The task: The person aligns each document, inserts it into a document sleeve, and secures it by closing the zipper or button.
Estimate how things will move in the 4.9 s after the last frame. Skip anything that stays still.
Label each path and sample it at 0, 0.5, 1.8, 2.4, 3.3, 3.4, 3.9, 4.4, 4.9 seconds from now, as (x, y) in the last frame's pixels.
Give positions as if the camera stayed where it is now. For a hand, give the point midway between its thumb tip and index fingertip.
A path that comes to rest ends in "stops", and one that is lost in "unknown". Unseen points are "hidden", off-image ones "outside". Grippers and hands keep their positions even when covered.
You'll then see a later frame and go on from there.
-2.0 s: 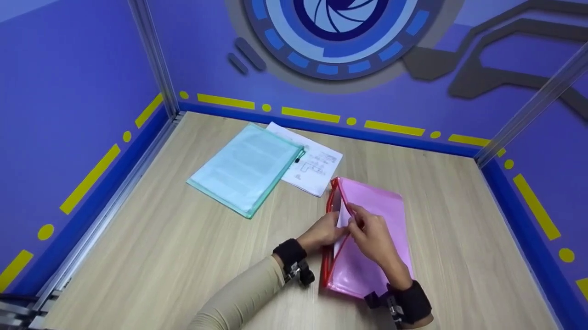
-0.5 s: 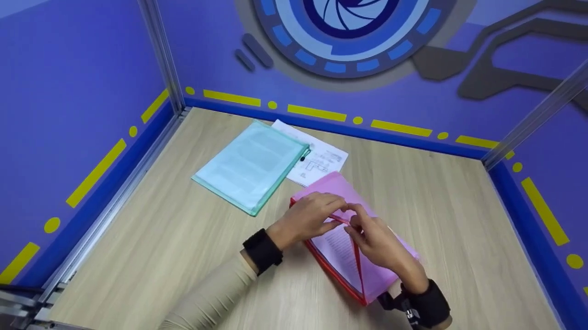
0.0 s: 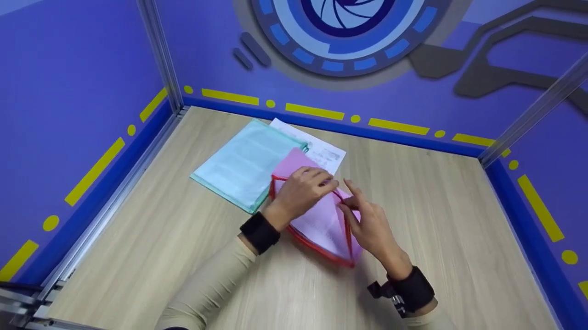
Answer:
pink document sleeve with red zipper: (315, 207) (254, 182) (239, 170) (250, 178) stops
white printed document with diagrams: (312, 152) (312, 152) (363, 183) (380, 203) stops
left hand: (336, 187) (255, 166) (263, 177) (277, 181) stops
right hand: (345, 198) (336, 198) (367, 209) (382, 233) (385, 210) (383, 216) (383, 229) (384, 216) (389, 219)

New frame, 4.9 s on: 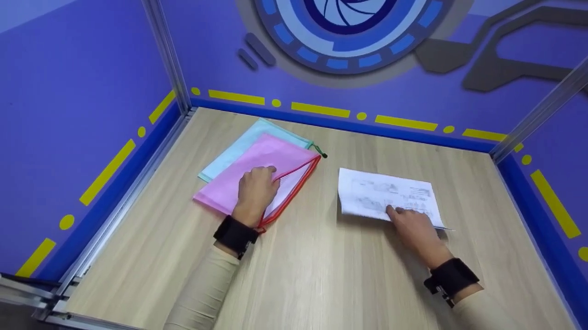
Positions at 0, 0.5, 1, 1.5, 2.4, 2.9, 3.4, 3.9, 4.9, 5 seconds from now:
pink document sleeve with red zipper: (255, 179) (255, 179) (256, 178) (259, 178) (270, 188) (275, 192) stops
white printed document with diagrams: (389, 197) (394, 199) (417, 169) (389, 207) (360, 202) (350, 210) (347, 212) (343, 212) (337, 211) (333, 212)
left hand: (281, 179) (284, 181) (283, 179) (286, 180) (305, 186) (314, 188) stops
right hand: (396, 217) (401, 207) (435, 184) (415, 213) (382, 211) (366, 216) (363, 219) (357, 220) (352, 224) (351, 222)

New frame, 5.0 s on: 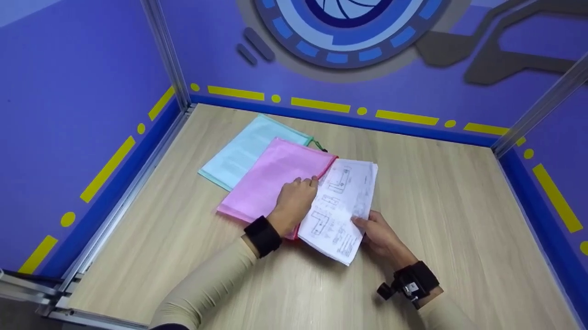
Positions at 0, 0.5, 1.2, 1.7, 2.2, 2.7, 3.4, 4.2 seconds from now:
pink document sleeve with red zipper: (277, 186) (283, 189) (294, 196) (297, 199) (296, 199) (305, 184) (322, 199) (378, 194)
white printed document with diagrams: (334, 207) (333, 203) (341, 200) (337, 195) (332, 190) (326, 184) hidden hidden
left hand: (316, 187) (321, 193) (334, 202) (338, 202) (334, 194) (327, 168) (344, 185) (337, 174)
right hand: (352, 218) (346, 211) (332, 205) (325, 204) (324, 199) (347, 189) (360, 189) (406, 177)

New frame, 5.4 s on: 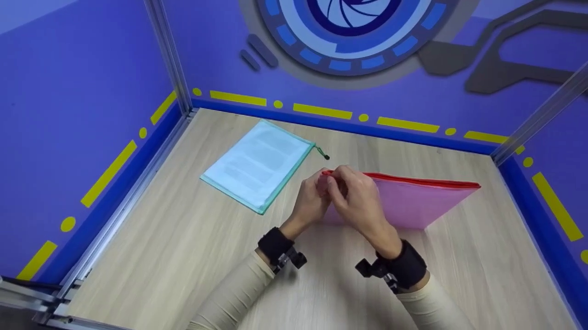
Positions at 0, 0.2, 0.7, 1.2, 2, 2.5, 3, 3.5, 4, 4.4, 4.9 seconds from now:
pink document sleeve with red zipper: (390, 200) (390, 199) (390, 201) (387, 199) (385, 200) (382, 199) (380, 200) (374, 198) (370, 197) stops
left hand: (340, 186) (341, 185) (346, 186) (343, 185) (341, 185) (339, 184) (337, 182) (329, 177) (326, 176) stops
right hand: (333, 185) (335, 185) (343, 182) (355, 177) (371, 177) (374, 178) (381, 179) (385, 179) (390, 179) (394, 179) (401, 180)

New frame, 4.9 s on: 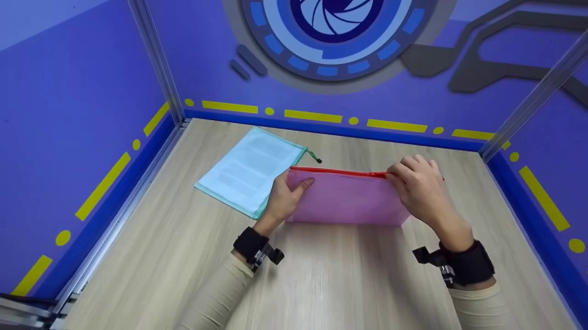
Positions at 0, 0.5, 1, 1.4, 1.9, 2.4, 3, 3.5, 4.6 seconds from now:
pink document sleeve with red zipper: (357, 197) (354, 197) (353, 197) (353, 197) (352, 196) (352, 196) (352, 197) (350, 197) (373, 196)
left hand: (315, 179) (314, 178) (313, 178) (312, 178) (313, 178) (312, 179) (311, 179) (310, 180) (363, 246)
right hand: (389, 179) (394, 179) (400, 180) (408, 180) (417, 180) (431, 180) (443, 178) (458, 178) (402, 187)

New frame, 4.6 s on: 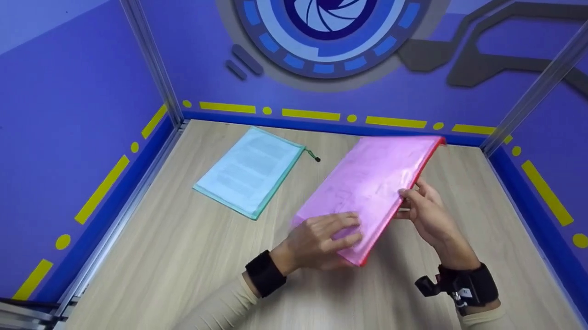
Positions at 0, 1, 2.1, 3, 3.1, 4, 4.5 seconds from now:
pink document sleeve with red zipper: (369, 194) (338, 185) (357, 197) stops
light blue document sleeve with green zipper: (250, 171) (250, 171) (250, 171) (250, 171) (249, 171) (303, 131) (336, 150)
left hand: (360, 244) (298, 181) (328, 199) (277, 188) (274, 190) (287, 171) (298, 182)
right hand: (400, 184) (373, 197) (391, 194) (382, 175) (375, 174) (346, 180) (368, 173)

